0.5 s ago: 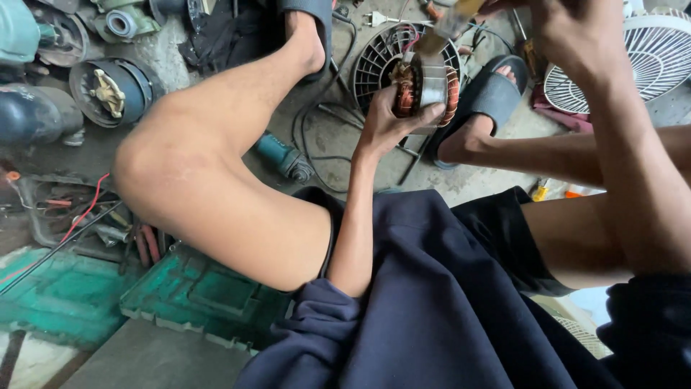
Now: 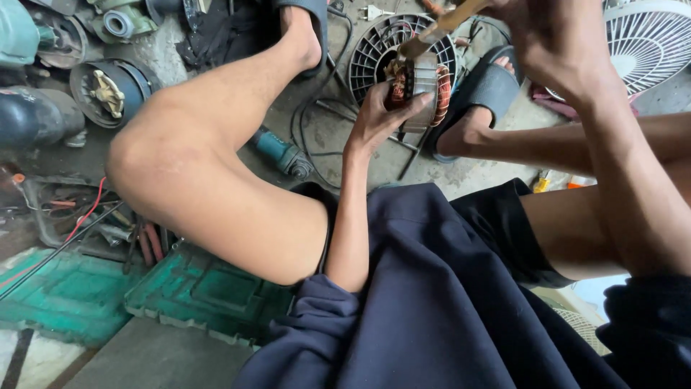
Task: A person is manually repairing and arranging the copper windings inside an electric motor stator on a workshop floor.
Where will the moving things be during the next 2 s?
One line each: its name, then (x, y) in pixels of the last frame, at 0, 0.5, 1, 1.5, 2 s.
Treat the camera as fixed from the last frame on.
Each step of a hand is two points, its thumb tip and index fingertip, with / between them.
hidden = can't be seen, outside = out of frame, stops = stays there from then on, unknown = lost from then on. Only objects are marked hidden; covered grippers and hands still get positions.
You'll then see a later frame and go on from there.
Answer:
wooden-handled paintbrush: (445, 26) (485, 41) (490, 23) (485, 8) (480, 24)
left hand: (426, 105)/(425, 101) (432, 121)/(434, 103) (427, 117)/(430, 90) (431, 108)/(428, 113) (437, 113)/(434, 89)
right hand: (497, 6)/(498, 2) (507, 36)/outside (514, 10)/outside outside outside

